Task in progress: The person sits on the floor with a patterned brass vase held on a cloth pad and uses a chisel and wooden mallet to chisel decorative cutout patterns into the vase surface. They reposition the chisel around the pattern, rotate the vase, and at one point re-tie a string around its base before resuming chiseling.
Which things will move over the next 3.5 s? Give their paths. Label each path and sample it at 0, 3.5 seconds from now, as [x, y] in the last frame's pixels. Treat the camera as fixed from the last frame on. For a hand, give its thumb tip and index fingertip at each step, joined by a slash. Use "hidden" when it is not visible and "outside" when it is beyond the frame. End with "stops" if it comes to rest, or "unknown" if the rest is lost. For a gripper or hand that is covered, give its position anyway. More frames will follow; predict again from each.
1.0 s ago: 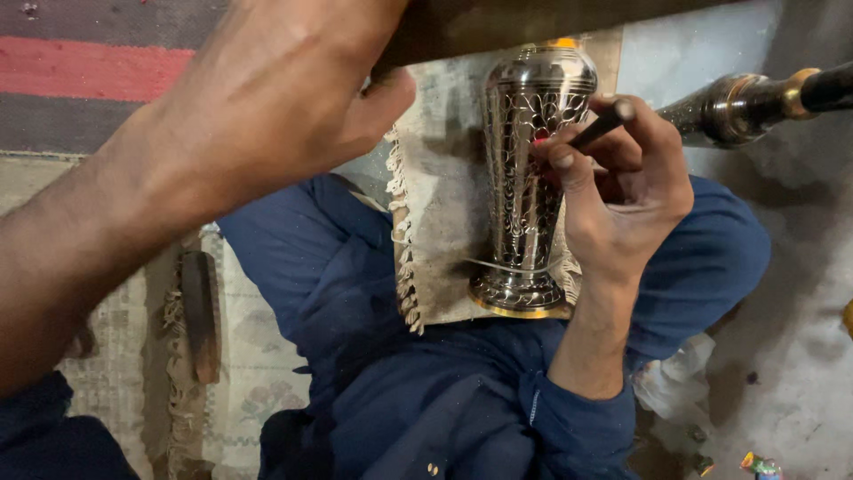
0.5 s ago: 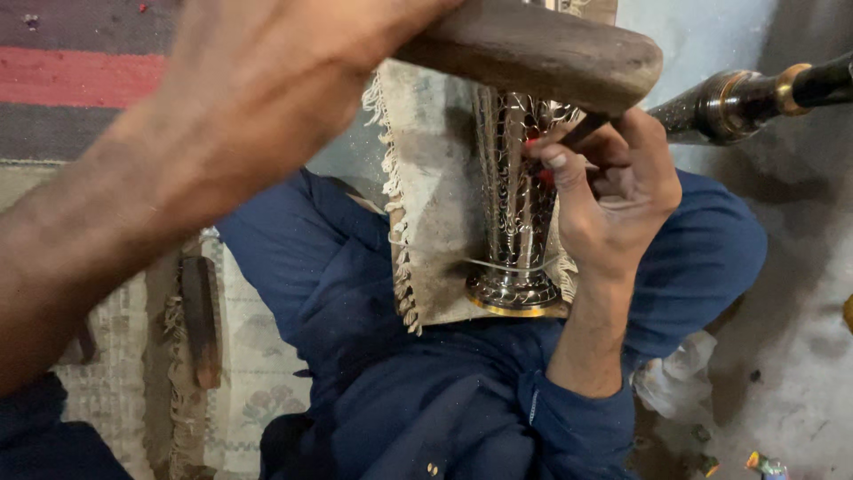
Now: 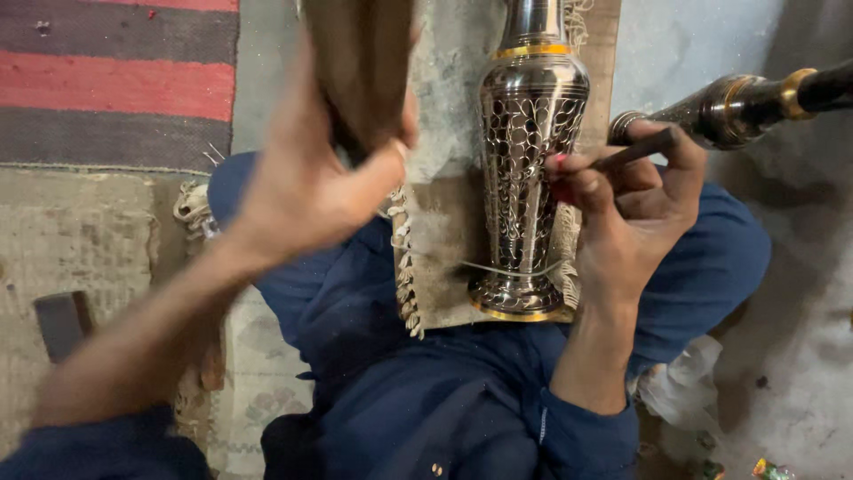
wooden mallet stick: [360, 67] [510, 50]
metal chisel with red tape: [616, 156] [630, 115]
left hand: [405, 135]/[397, 31] [471, 93]/[493, 27]
right hand: [580, 167]/[629, 138] [611, 118]/[643, 89]

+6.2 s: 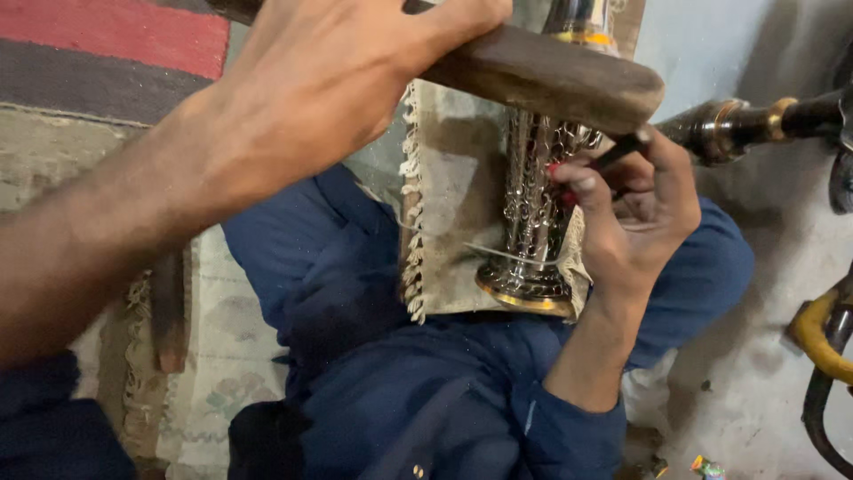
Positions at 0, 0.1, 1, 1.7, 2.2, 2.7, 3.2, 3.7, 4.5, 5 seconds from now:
wooden mallet stick: [446, 51] [437, 50] [355, 74] [443, 68] [434, 93] [366, 100] [285, 101] [118, 81] [54, 165] [106, 212]
metal chisel with red tape: [602, 159] [598, 152] [568, 150] [565, 155] [551, 172] [533, 187] [502, 200] [438, 214] [338, 229] [418, 239]
left hand: [411, 49]/[478, 7] [432, 88]/outside [391, 132]/[380, 23] [389, 104]/[413, 33] [369, 115]/[412, 59] [337, 109]/[388, 24] [260, 106]/[315, 16] [178, 155]/[177, 18] [141, 201]/[93, 102] [160, 252]/[155, 199]
right hand: [582, 163]/[620, 134] [575, 158]/[612, 126] [556, 159]/[586, 114] [548, 163]/[581, 131] [537, 183]/[560, 151] [518, 194]/[544, 146] [487, 217]/[509, 158] [424, 233]/[439, 180] [353, 254]/[340, 203] [377, 277]/[417, 225]

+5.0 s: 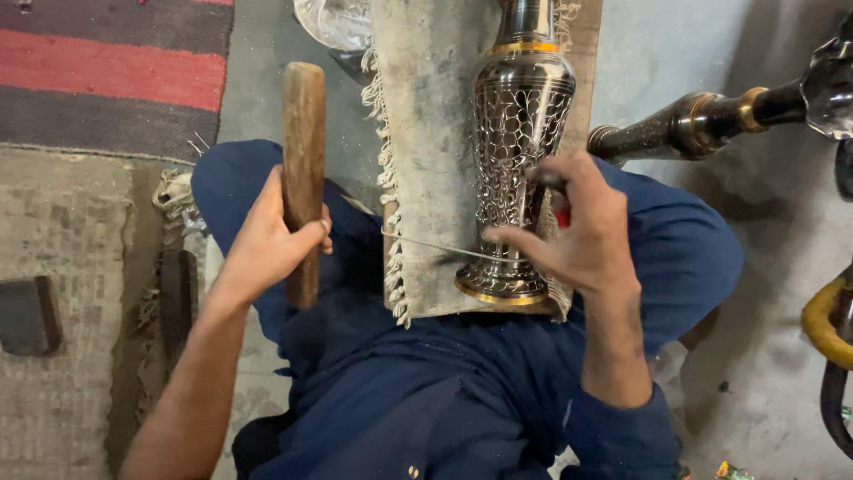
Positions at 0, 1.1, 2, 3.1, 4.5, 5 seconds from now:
wooden mallet stick: [304, 184] [211, 27] outside outside [270, 114] [338, 27]
metal chisel with red tape: [552, 191] hidden hidden [678, 60] [493, 81] [473, 94]
left hand: [322, 223]/[316, 180] [246, 20]/outside outside [509, 48]/outside [276, 146]/[260, 116] [304, 89]/[314, 25]
right hand: [513, 228]/[553, 179] [380, 28]/[396, 32] [683, 467]/[666, 460] [675, 66]/[678, 48] [485, 88]/[506, 53] [464, 102]/[487, 78]

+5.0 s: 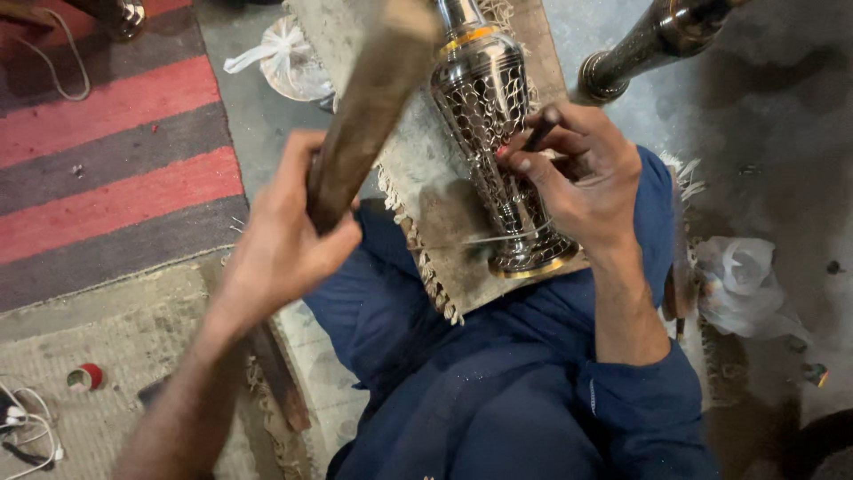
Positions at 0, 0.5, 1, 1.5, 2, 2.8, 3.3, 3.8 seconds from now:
wooden mallet stick: [357, 133] [410, 106] [392, 135] [378, 120] [355, 138] [370, 144] [349, 128] [354, 153]
metal chisel with red tape: [533, 139] [516, 140] [503, 158] [493, 158] [474, 169] [471, 183] [472, 176] [501, 163]
left hand: [349, 217]/[335, 149] [367, 153]/[388, 71] [358, 146]/[407, 85] [342, 158]/[367, 98] [326, 154]/[348, 115] [336, 155]/[364, 118] [348, 159]/[345, 102] [325, 182]/[354, 130]
right hand: [524, 151]/[546, 116] [506, 149]/[522, 118] [501, 162]/[520, 126] [481, 163]/[496, 137] [469, 175]/[481, 146] [467, 188]/[471, 166] [461, 184]/[471, 164] [495, 170]/[509, 148]

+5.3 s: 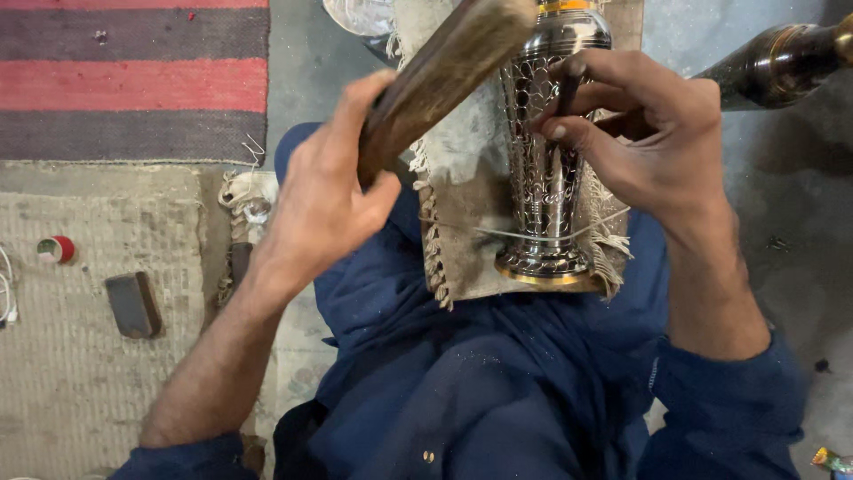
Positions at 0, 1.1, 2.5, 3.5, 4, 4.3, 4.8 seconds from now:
wooden mallet stick: [407, 107] [396, 52] [353, 48] [340, 123] [438, 114] [432, 106] [438, 103]
metal chisel with red tape: [564, 103] [559, 95] [516, 90] [564, 107] [573, 118] [566, 123] [559, 124]
left hand: [383, 172]/[379, 76] [372, 103]/[395, 6] [356, 111]/[328, 9] [407, 172]/[370, 102] [397, 172]/[410, 96] [407, 161]/[412, 71] [392, 139]/[431, 59]
right hand: [559, 123]/[569, 68] [552, 107]/[558, 56] [528, 105]/[518, 53] [559, 133]/[554, 81] [565, 139]/[571, 88] [558, 146]/[564, 94] [555, 146]/[565, 92]

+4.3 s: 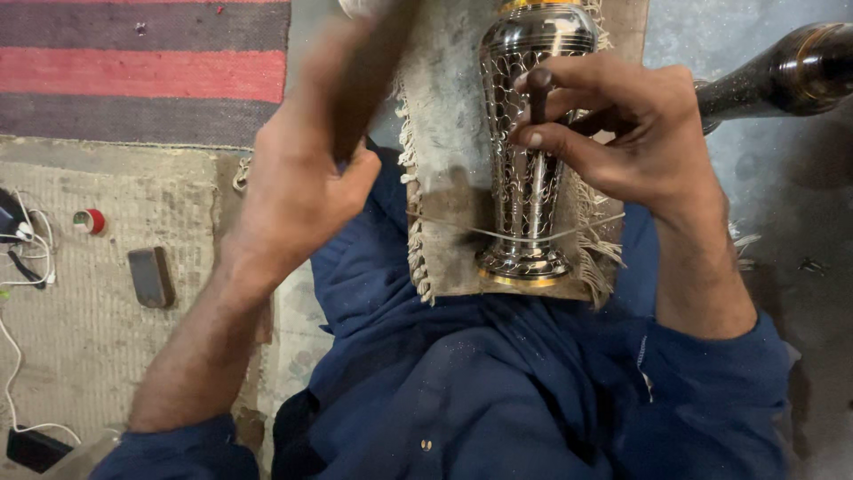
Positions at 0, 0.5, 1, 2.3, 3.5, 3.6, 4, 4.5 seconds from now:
wooden mallet stick: [367, 80] [375, 77] [352, 53] [360, 69] [331, 193] [331, 193] [343, 182] [328, 151]
metal chisel with red tape: [537, 107] [528, 107] [519, 107] [513, 98] [575, 125] [573, 123] [461, 123] [456, 124]
patterned brass vase: [533, 109] [533, 109] [533, 109] [533, 109] [508, 112] [509, 110] [493, 115] [493, 115]
left hand: [359, 144]/[340, 39] [346, 120]/[361, 26] [339, 104]/[337, 14] [320, 94]/[375, 17] [448, 284]/[508, 285] [452, 287]/[516, 286] [391, 220]/[364, 190] [359, 215]/[340, 171]
right hand: [530, 134]/[532, 73] [525, 133]/[532, 70] [516, 134]/[513, 79] [519, 121]/[508, 58] [558, 142]/[571, 95] [549, 141]/[566, 85] [478, 144]/[449, 89] [474, 145]/[450, 95]

